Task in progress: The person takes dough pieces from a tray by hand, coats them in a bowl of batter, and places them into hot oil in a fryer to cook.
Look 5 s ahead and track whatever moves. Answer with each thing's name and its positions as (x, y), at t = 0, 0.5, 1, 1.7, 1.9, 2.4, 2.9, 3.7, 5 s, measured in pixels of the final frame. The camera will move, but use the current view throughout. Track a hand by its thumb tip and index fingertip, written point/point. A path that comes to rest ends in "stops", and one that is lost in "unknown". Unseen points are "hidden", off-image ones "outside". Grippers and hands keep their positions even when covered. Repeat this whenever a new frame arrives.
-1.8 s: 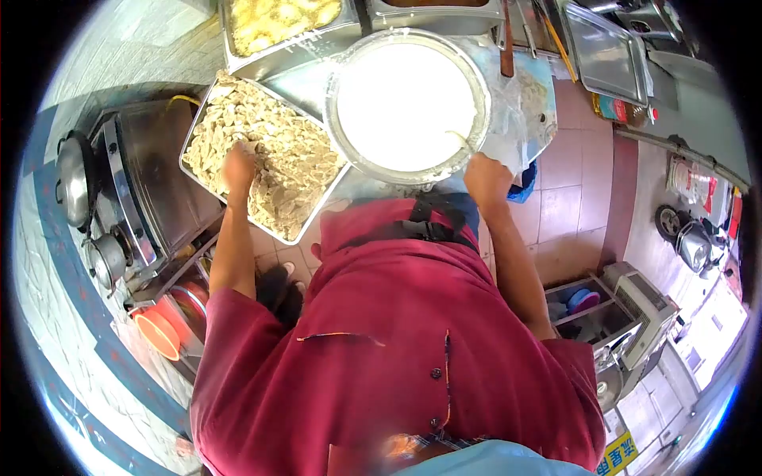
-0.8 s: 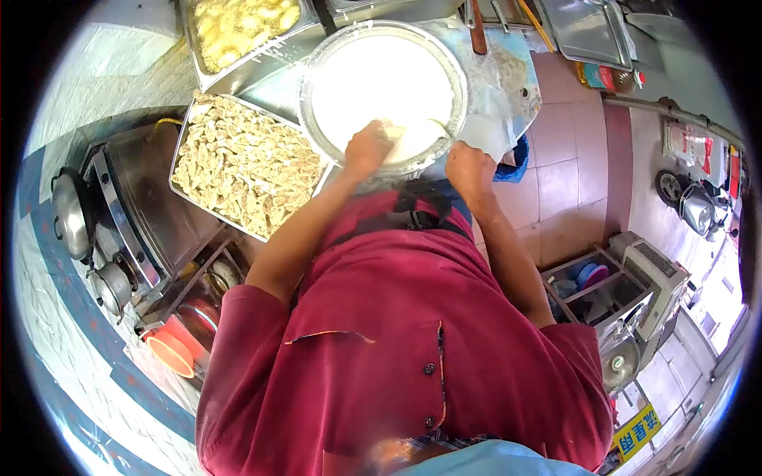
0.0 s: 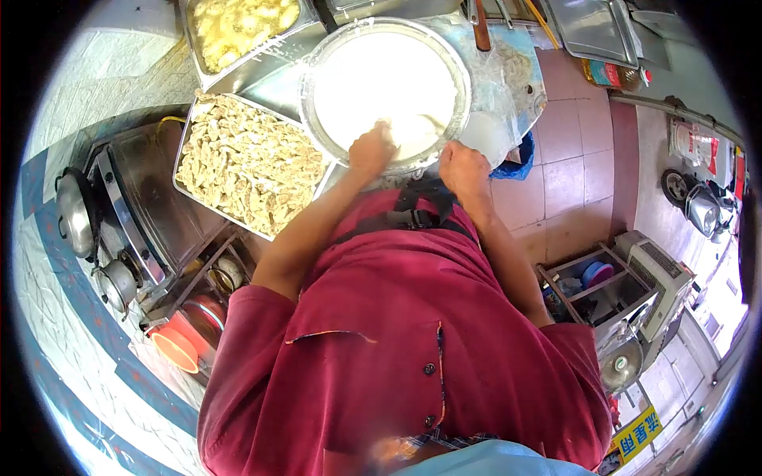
metal spoon: (438, 129) (440, 122) (433, 127) (448, 115) (420, 145) (426, 117) (420, 125) (421, 122) (422, 135)
pale dough piece: (392, 131) (392, 137) (394, 137) (397, 126) (402, 127) (399, 113) outside hidden outside
left hand: (397, 144)/(385, 126) (378, 127)/(383, 132) (380, 127)/(385, 131) (383, 123)/(389, 126) (389, 121)/(397, 126) (386, 110)/(392, 113) outside (286, 133)/(279, 126) (231, 161)/(218, 159)
right hand: (450, 151)/(451, 157) (451, 145)/(451, 150) (444, 149)/(447, 153) (459, 138)/(460, 140) (435, 154)/(434, 160) (444, 131)/(435, 136) (444, 145)/(436, 150) (445, 137)/(444, 138) (436, 146)/(438, 147)

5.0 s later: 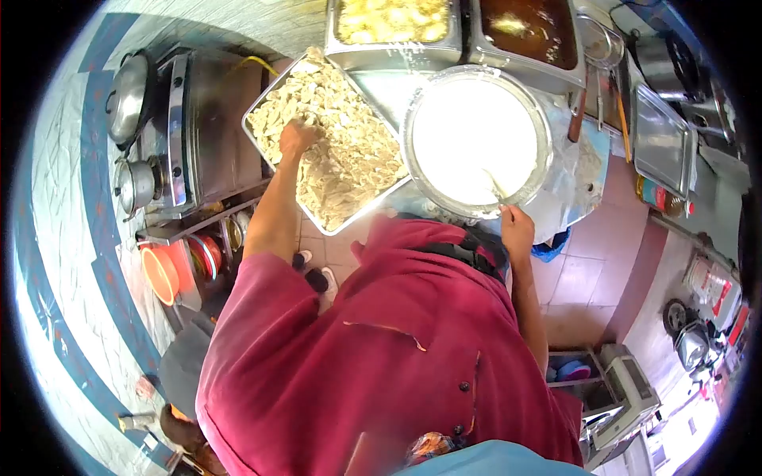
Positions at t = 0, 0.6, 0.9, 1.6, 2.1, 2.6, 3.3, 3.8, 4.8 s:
metal spoon: (498, 192) (495, 198) (522, 196) (505, 200) (508, 197) (487, 200) (514, 182) (511, 187) (498, 184)
pale dough piece: (310, 126) (399, 128) (481, 178) (470, 181) (471, 183) (482, 179) (492, 166) (508, 96) (538, 19)
left hand: (313, 130)/(300, 122) (392, 137)/(392, 130) (474, 186)/(473, 166) (467, 168)/(468, 170) (465, 166)/(465, 173) (478, 171)/(479, 175) (483, 164)/(487, 166) (496, 89)/(501, 90) (346, 120)/(334, 113)
right hand: (506, 207)/(506, 208) (501, 213)/(501, 219) (526, 222)/(525, 226) (517, 216)/(513, 221) (513, 218)/(512, 221) (496, 214)/(492, 214) (519, 203)/(512, 200) (516, 204)/(506, 204) (510, 203)/(501, 205)

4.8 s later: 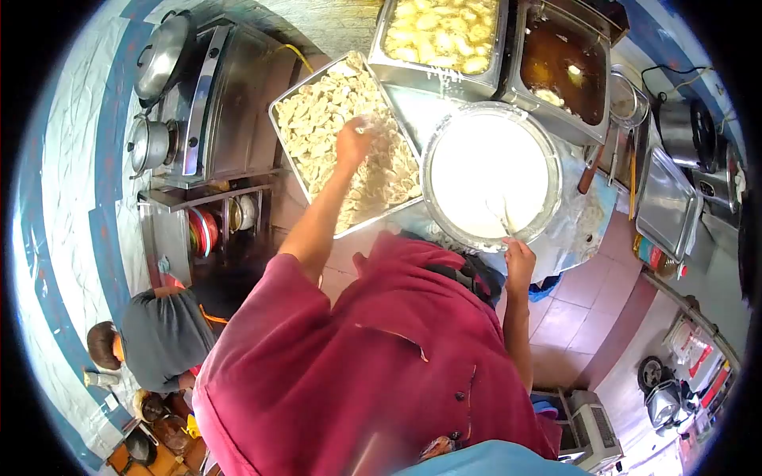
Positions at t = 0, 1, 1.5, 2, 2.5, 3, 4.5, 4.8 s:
metal spoon: (505, 221) (498, 221) (512, 226) (523, 236) (520, 237) (519, 236) (531, 229) (505, 228)
pale dough piece: hidden hidden (414, 147) (481, 207) (481, 203) (476, 211) (483, 207) (491, 208)
left hand: (374, 130)/(364, 122) (342, 89)/(329, 85) (403, 144)/(414, 143) (476, 216)/(477, 199) (479, 211)/(484, 198) (473, 196)/(476, 203) (481, 195)/(482, 205) (490, 200)/(492, 209)
right hand: (512, 241)/(503, 241) (505, 245)/(499, 245) (515, 250)/(507, 249) (520, 258)/(517, 262) (517, 259)/(515, 263) (517, 254)/(514, 256) (523, 251)/(520, 251) (506, 243)/(501, 246)

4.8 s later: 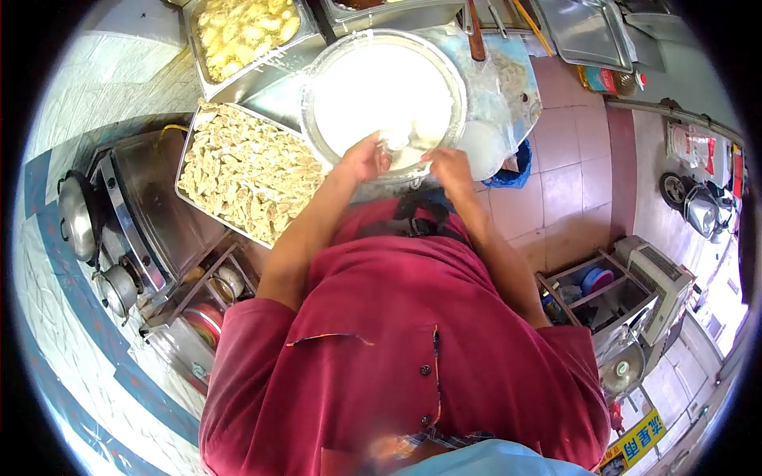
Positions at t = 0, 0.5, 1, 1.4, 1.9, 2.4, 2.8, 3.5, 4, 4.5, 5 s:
metal spoon: (418, 143) (433, 120) (418, 135) (425, 131) (420, 132) (414, 145) (420, 138) (441, 135) (437, 135) (438, 131) (440, 129)
pale dough piece: (396, 134) (388, 119) outside outside outside outside outside hidden hidden hidden hidden
pale dough piece: hidden hidden hidden hidden hidden hidden (201, 164) (388, 136) (388, 138) stops
left hand: (388, 128)/(397, 134) (378, 111)/(387, 114) outside outside (225, 170)/(219, 171) (216, 169)/(210, 165) (209, 162)/(193, 166) (385, 147)/(376, 133) (395, 154)/(385, 137) (380, 135)/(385, 139) (379, 133)/(385, 138)
right hand: (429, 156)/(428, 161) (449, 139)/(440, 141) (442, 154)/(433, 161) (449, 153)/(441, 157) (439, 147)/(439, 145) (435, 158)/(438, 160) (438, 153)/(441, 155) (456, 153)/(458, 159) (447, 156)/(450, 163) stops

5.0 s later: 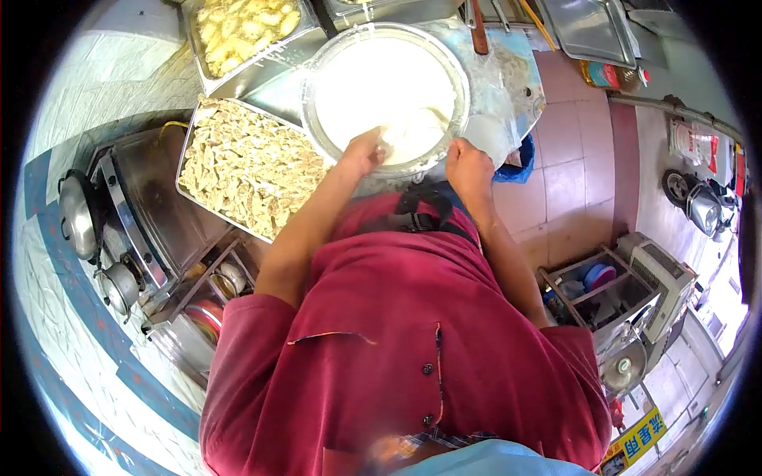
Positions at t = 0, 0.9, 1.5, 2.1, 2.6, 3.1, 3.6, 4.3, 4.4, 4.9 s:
metal spoon: (443, 123) (429, 120) (428, 127) (426, 121) (412, 134) (418, 138) (428, 127) (445, 130) (439, 133) (431, 140)
pale dough piece: (394, 136) (398, 118) outside outside stops
pale dough piece: hidden hidden hidden hidden hidden (238, 191) (238, 184) (396, 134) stops
left hand: (381, 127)/(387, 132) (388, 114)/(397, 116) outside (316, 63)/(303, 53) (234, 204)/(225, 205) (243, 193)/(231, 195) (238, 186)/(224, 188) (395, 145)/(384, 126) (396, 146)/(386, 129) (383, 130)/(384, 132)
right hand: (453, 144)/(455, 152) (445, 137)/(436, 141) (446, 146)/(437, 150) (450, 139)/(442, 142) (431, 144)/(425, 149) (436, 150)/(430, 154) (448, 143)/(442, 145) (460, 153)/(463, 161) (452, 155)/(455, 163) (448, 153)/(449, 158)

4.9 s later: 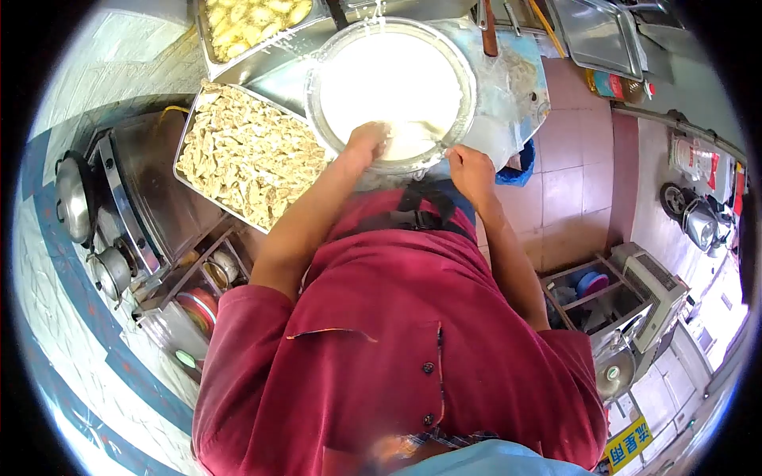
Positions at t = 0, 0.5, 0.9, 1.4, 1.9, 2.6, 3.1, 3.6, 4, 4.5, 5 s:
metal spoon: (436, 138) (438, 133) (443, 131) (443, 119) (422, 130) (443, 118) (434, 114) (441, 111) (430, 126) (426, 121) (421, 135)
pale dough piece: (394, 132) (394, 129) (396, 126) (392, 124) (389, 127) (391, 125) (397, 120) (383, 64) outside outside outside
left hand: (388, 125)/(388, 127) (384, 123)/(386, 128) (385, 119)/(389, 124) (381, 118)/(387, 127) (376, 121)/(384, 126) (376, 119)/(385, 125) (385, 117)/(391, 122) (373, 56)/(382, 60) outside (296, 116)/(297, 107) (242, 203)/(239, 199)
right hand: (452, 152)/(453, 157) (450, 154)/(451, 156) (454, 150)/(456, 156) (450, 141)/(453, 145) (438, 150)/(440, 152) (451, 139)/(449, 140) (447, 132)/(439, 130) (457, 125)/(448, 127) (452, 147)/(446, 152) (454, 138)/(449, 137) (440, 148)/(435, 145)

